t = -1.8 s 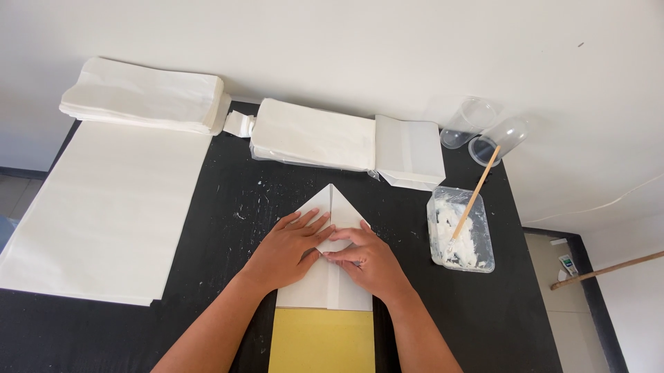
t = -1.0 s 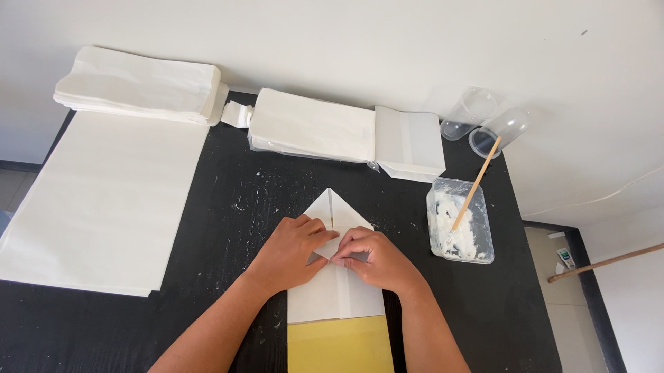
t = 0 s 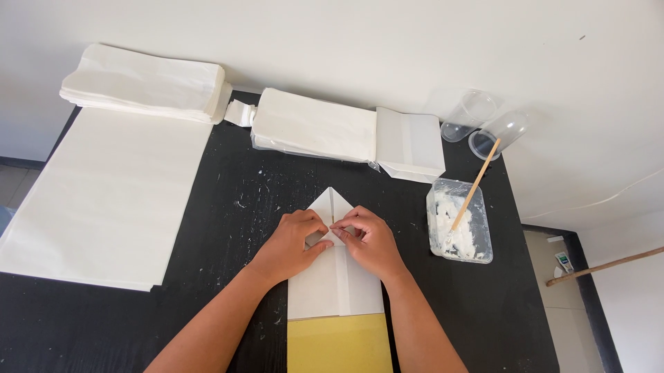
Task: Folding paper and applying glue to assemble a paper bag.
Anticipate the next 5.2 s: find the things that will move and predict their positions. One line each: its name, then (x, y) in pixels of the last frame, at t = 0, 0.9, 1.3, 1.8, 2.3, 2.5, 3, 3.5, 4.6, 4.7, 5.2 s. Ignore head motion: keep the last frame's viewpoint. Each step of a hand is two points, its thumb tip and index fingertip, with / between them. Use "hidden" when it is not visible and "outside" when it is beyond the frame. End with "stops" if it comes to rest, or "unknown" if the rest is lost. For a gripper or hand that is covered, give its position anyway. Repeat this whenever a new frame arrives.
white paper bag with yellow card insert: (334, 278) (334, 277) (330, 279) (329, 266) (333, 268) (332, 268) (336, 268) (339, 275) (329, 294) (320, 299) (309, 306)
left hand: (327, 243)/(327, 238) (324, 247)/(327, 237) (329, 246)/(331, 235) (323, 230)/(307, 191) (324, 227)/(307, 189) (326, 229)/(308, 190) (331, 236)/(312, 192) (333, 241)/(322, 199) (325, 241)/(317, 245) (323, 238)/(314, 246) (318, 234)/(316, 231)
right hand: (335, 230)/(331, 228) (348, 223)/(364, 217) (336, 228)/(362, 222) (338, 239)/(354, 204) (340, 229)/(362, 192) (341, 230)/(357, 198) (341, 229)/(354, 201) (347, 223)/(361, 224) (321, 254)/(342, 247) (315, 261)/(335, 252) (300, 266)/(318, 255)

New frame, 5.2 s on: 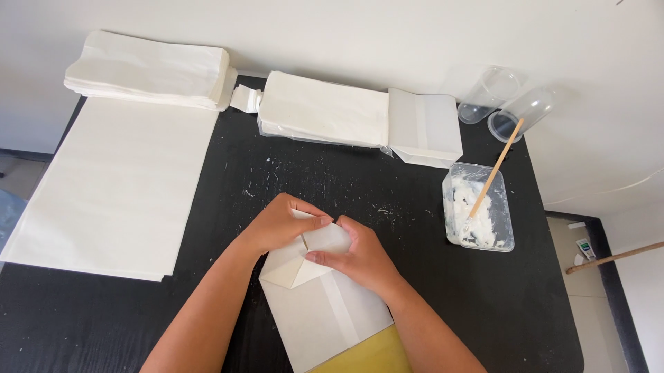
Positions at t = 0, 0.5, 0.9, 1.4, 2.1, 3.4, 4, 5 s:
white paper bag with yellow card insert: (322, 296) (323, 296) (334, 288) (336, 288) (331, 291) (339, 291) stops
left hand: (330, 223)/(327, 220) (319, 227)/(322, 224) (309, 222)/(314, 213) (311, 223)/(319, 214) (320, 215)/(325, 207) (330, 231)/(341, 219) (328, 229)/(325, 192) (336, 239)/(334, 203)
right hand: (312, 256)/(330, 244) (311, 256)/(330, 243) (324, 246)/(345, 237) (325, 244)/(346, 236) (319, 250)/(339, 238) (326, 244)/(345, 232) (332, 238)/(351, 233) (333, 229)/(351, 230)

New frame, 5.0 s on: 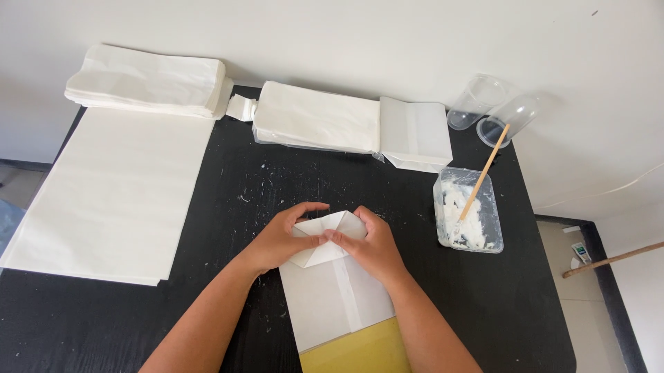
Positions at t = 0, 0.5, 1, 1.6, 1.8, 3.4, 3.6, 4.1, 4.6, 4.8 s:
white paper bag with yellow card insert: (335, 291) (337, 296) (338, 294) (337, 297) (338, 291) (324, 299) (327, 298) (328, 286) (338, 268) (340, 268)
left hand: (329, 242)/(327, 207) (332, 243)/(328, 202) (313, 216)/(319, 216) (331, 254)/(320, 249) (340, 251)/(326, 251) (339, 266)/(330, 255) (337, 262)/(329, 248) (321, 238)/(313, 213) (330, 244)/(332, 217) (332, 244)/(333, 218)
right hand: (327, 233)/(345, 234) (333, 236)/(350, 236) (335, 233)/(353, 232) (342, 219)/(342, 216) (223, 322)/(219, 309) outside (143, 187)/(146, 163) (331, 224)/(337, 198) (355, 211)/(361, 195) (357, 212)/(362, 194)

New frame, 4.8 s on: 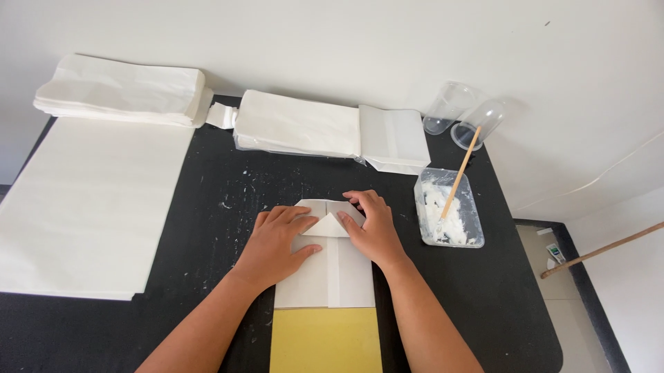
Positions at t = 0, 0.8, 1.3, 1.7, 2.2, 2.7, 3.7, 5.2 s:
wooden glue brush: (461, 172) (461, 172) (461, 172) (461, 172) (464, 173) (497, 168) (535, 178) (515, 187)
left hand: (317, 247)/(317, 221) (311, 235)/(310, 212) (310, 236)/(309, 213) (310, 237)/(312, 215) (309, 239)/(309, 215) (309, 241)/(308, 214) (310, 240)/(310, 214) (322, 260)/(319, 219)
right hand: (340, 214)/(344, 197) (361, 254)/(341, 247) (421, 184)/(409, 178) (471, 174)/(474, 163) (466, 182)/(461, 166) (485, 178)/(491, 168) (496, 186)/(514, 173) (516, 187)/(524, 181)

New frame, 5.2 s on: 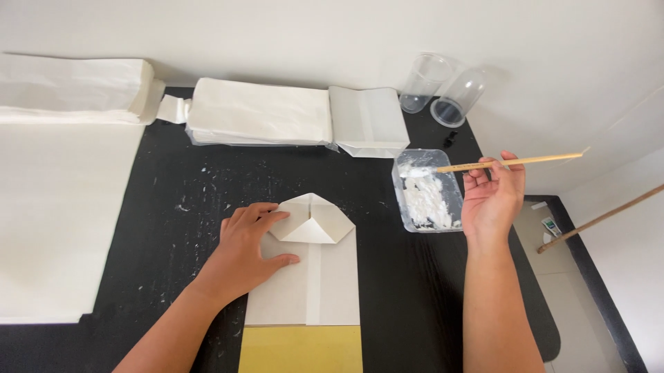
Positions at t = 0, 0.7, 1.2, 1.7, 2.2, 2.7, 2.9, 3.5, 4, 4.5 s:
white paper bag with yellow card insert: (304, 280) (307, 282) (308, 283) (310, 280) (309, 277) (309, 277) (309, 277) (307, 272) (309, 269) (308, 266)
wooden glue brush: (498, 164) (425, 180) (411, 186) (379, 198) (368, 200) (370, 200) (365, 201) (372, 202) (372, 204) (378, 205)
left hand: (292, 260)/(287, 215) (316, 284)/(326, 248) (330, 295)/(321, 250) (347, 318)/(335, 262) (348, 319)/(333, 267) (351, 318)/(331, 271) (349, 319)/(331, 271) (354, 313)/(329, 272) (334, 292)/(329, 273) (341, 288)/(332, 272)
right hand: (499, 163)/(507, 156) (433, 174)/(438, 165) (417, 185)/(421, 173) (374, 200)/(377, 187) (359, 206)/(363, 192) (363, 206)/(365, 192) (358, 208)/(360, 194) (363, 207)/(366, 194) (362, 209)/(364, 197) (368, 210)/(369, 197)

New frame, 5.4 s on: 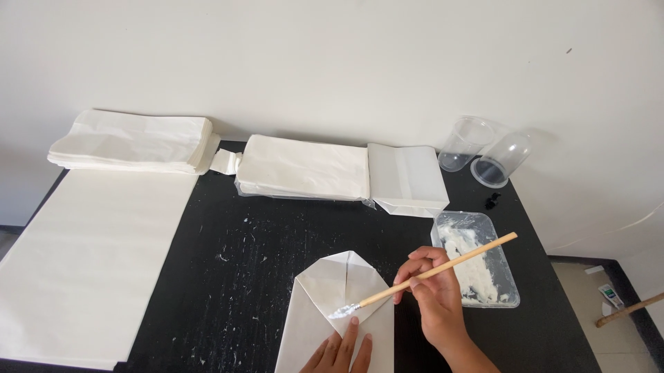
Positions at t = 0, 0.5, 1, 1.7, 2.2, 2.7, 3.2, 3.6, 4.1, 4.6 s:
white paper bag with yellow card insert: (339, 324) (339, 324) (339, 327) (338, 344) stops
wooden glue brush: (423, 276) (427, 279) (430, 278) (435, 275) (428, 271) (418, 273) (428, 276) (432, 274) (437, 273) (456, 260)
left hand: (380, 369)/(369, 339) (381, 368)/(373, 340) (373, 365)/(374, 339) outside/(377, 342) outside/(379, 342) outside/(379, 342) outside/(378, 343) outside/(377, 342) outside/(376, 342) outside/(360, 353)
right hand: (412, 280)/(410, 262) (415, 281)/(413, 264) (419, 280)/(416, 261) (424, 277)/(423, 259) (415, 276)/(415, 259) (399, 277)/(402, 264) (412, 280)/(411, 266) (417, 281)/(417, 262) (420, 276)/(422, 262) (453, 259)/(458, 245)

